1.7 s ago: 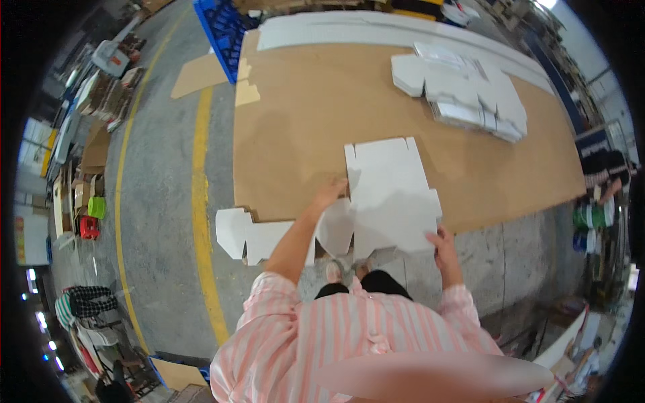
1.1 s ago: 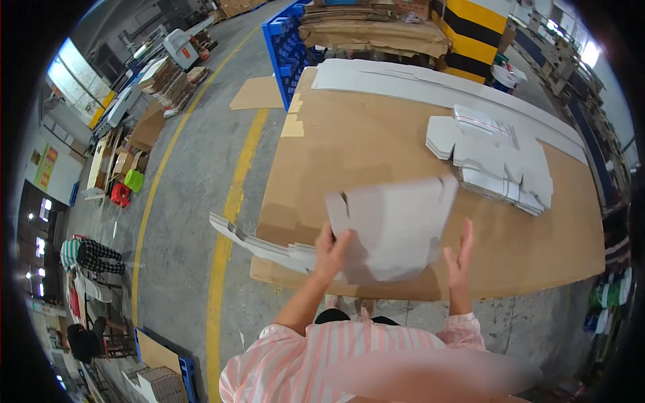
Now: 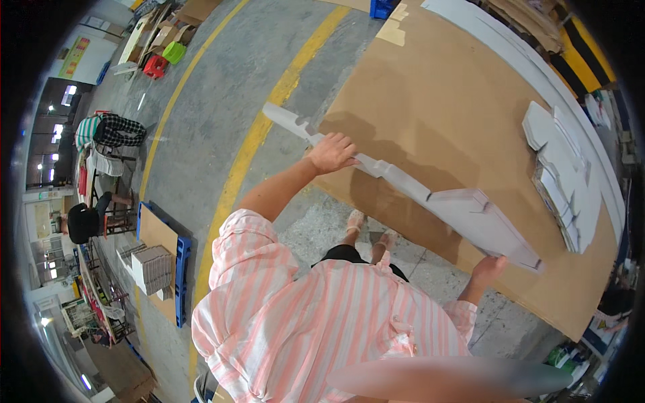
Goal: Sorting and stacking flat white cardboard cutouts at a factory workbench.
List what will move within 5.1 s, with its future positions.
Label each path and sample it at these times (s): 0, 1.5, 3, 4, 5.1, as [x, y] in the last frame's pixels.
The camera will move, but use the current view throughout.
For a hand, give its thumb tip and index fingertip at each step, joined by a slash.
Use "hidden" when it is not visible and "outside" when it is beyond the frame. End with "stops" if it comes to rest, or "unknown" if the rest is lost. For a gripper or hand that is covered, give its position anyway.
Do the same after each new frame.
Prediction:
stack of flat white cardboard cutouts: [423, 195] [410, 208] [422, 214] [419, 212] [413, 215]
left hand: [355, 163]/[349, 151] [287, 147]/[295, 145] [336, 156]/[331, 150] [302, 156]/[301, 150] [289, 167]/[308, 156]
right hand: [501, 257]/[503, 248] [438, 230]/[453, 213] [449, 235]/[469, 220] [453, 240]/[472, 224] [468, 247]/[485, 231]

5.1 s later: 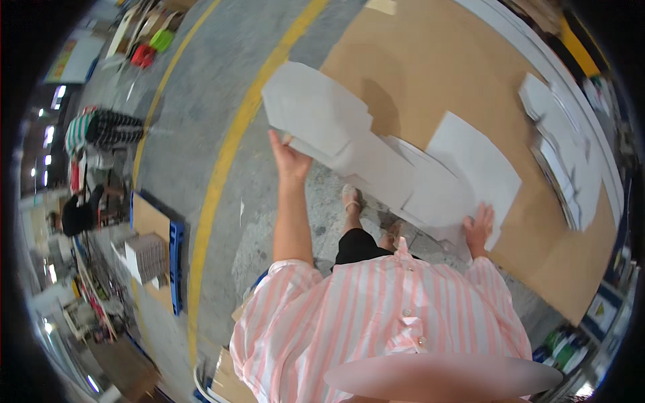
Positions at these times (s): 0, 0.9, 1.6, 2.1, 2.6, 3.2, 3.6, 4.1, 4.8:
stack of flat white cardboard cutouts: [408, 181] [462, 181] [424, 181] [440, 183] [453, 184] [425, 179] [427, 182] stops
left hand: [275, 132]/[294, 121] [422, 187]/[434, 161] [316, 142]/[320, 134] [388, 169]/[388, 146] [417, 189]/[418, 165] [324, 140]/[321, 139] [317, 141]/[319, 141] [309, 144]/[311, 143] [317, 143]/[322, 145]
right hand: [466, 219]/[484, 203] [445, 202]/[461, 189] [449, 203]/[467, 189] [452, 205]/[468, 191] [458, 208]/[471, 195] [461, 211]/[479, 198] [507, 181]/[517, 176] [514, 179]/[517, 179] [454, 203]/[473, 192]

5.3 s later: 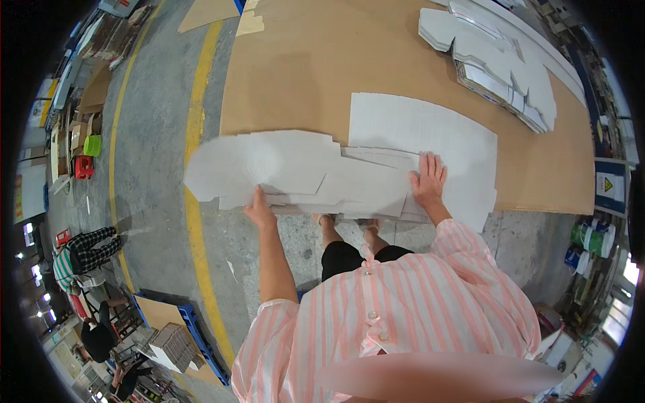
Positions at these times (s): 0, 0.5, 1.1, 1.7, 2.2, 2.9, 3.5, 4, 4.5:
stack of flat white cardboard cutouts: [368, 173] [365, 174] [335, 171] [329, 173] [364, 175] [368, 170] [367, 162] [367, 169] [373, 170]
left hand: [260, 188]/[260, 187] [262, 189]/[264, 188] [262, 188]/[267, 185] [268, 190]/[273, 186] [273, 188]/[275, 184] [264, 186]/[269, 185] [273, 184]/[279, 192] [265, 186]/[266, 183] [262, 190]/[263, 190]
right hand: [413, 175]/[426, 155] [417, 174]/[429, 155] [288, 131]/[293, 130] [260, 139]/[264, 132] [427, 166]/[441, 156] [421, 165]/[435, 155] [426, 162]/[438, 152] [428, 165]/[441, 155] [428, 168]/[442, 158]

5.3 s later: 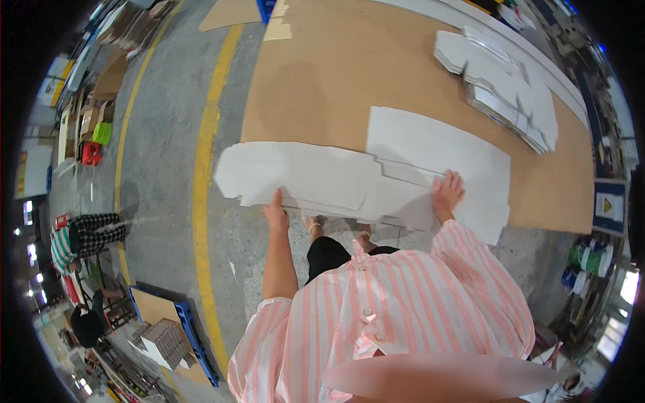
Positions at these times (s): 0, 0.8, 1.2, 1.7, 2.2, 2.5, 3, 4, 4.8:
stack of flat white cardboard cutouts: [383, 181] [363, 183] [353, 180] [355, 179] [350, 176] [348, 177] [363, 184] [393, 186] [391, 186]
left hand: [277, 191]/[281, 194] [237, 164]/[243, 163] [238, 166]/[242, 168] [239, 174]/[241, 172] [240, 173]/[243, 171] [237, 173]/[241, 171] [290, 183]/[287, 181] [273, 177]/[274, 176] [270, 182]/[272, 181]
right hand: [437, 181]/[451, 172] [433, 188]/[450, 185] [419, 180]/[433, 175] [295, 141]/[294, 139] [271, 145]/[269, 143] [266, 141]/[262, 136] [418, 173]/[419, 165] [445, 195]/[451, 185] [439, 124]/[436, 122]

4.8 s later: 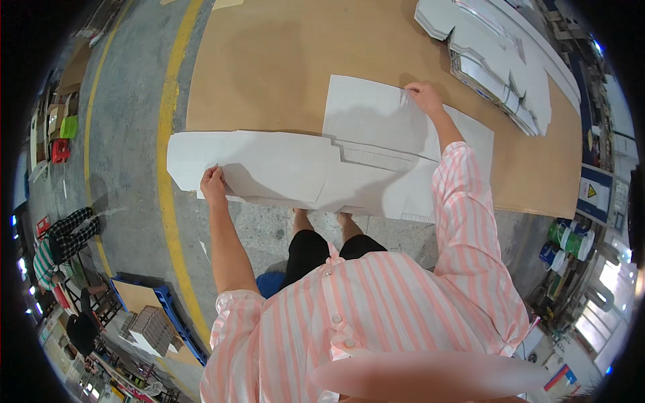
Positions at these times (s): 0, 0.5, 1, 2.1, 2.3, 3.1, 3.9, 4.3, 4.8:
left hand: [219, 168]/[221, 167] [218, 169]/[220, 168] [219, 170]/[221, 169] [219, 170]/[223, 172] [217, 172]/[221, 174] [217, 170]/[221, 173] [238, 188]/[251, 176] [247, 183]/[251, 186] [243, 182]/[248, 181]
right hand: [410, 91]/[408, 89] [412, 89]/[412, 90] [416, 94]/[412, 93] [441, 103]/[436, 100] [434, 103]/[431, 99] [434, 120]/[437, 106] [430, 177]/[435, 161] [425, 174]/[430, 156] [423, 176]/[427, 159]

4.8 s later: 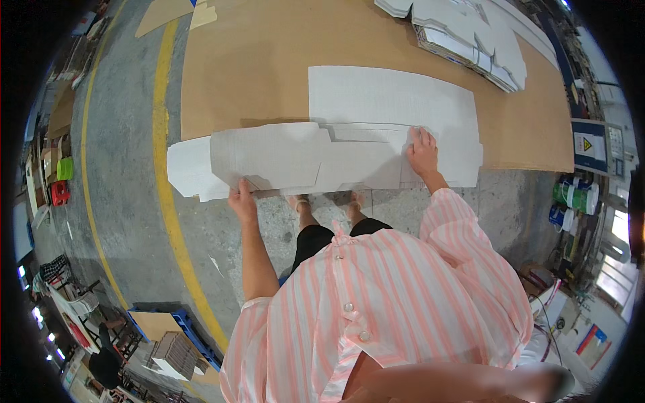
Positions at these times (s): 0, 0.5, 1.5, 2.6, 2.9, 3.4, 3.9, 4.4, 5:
stack of flat white cardboard cutouts: [343, 149] [340, 147] [345, 149] [361, 143] [357, 144] [361, 143] [363, 144] [360, 143] [352, 146]
left hand: [242, 179]/[246, 179] [239, 179]/[247, 183] [266, 190]/[283, 172] [290, 173]/[291, 171] [280, 176]/[282, 170] [259, 173]/[259, 173] [257, 173]/[257, 171] [263, 171]/[263, 170] [230, 164]/[232, 160]
right hand: [413, 148]/[414, 130] [412, 147]/[413, 129] [418, 145]/[418, 126] [417, 147]/[428, 130] stops

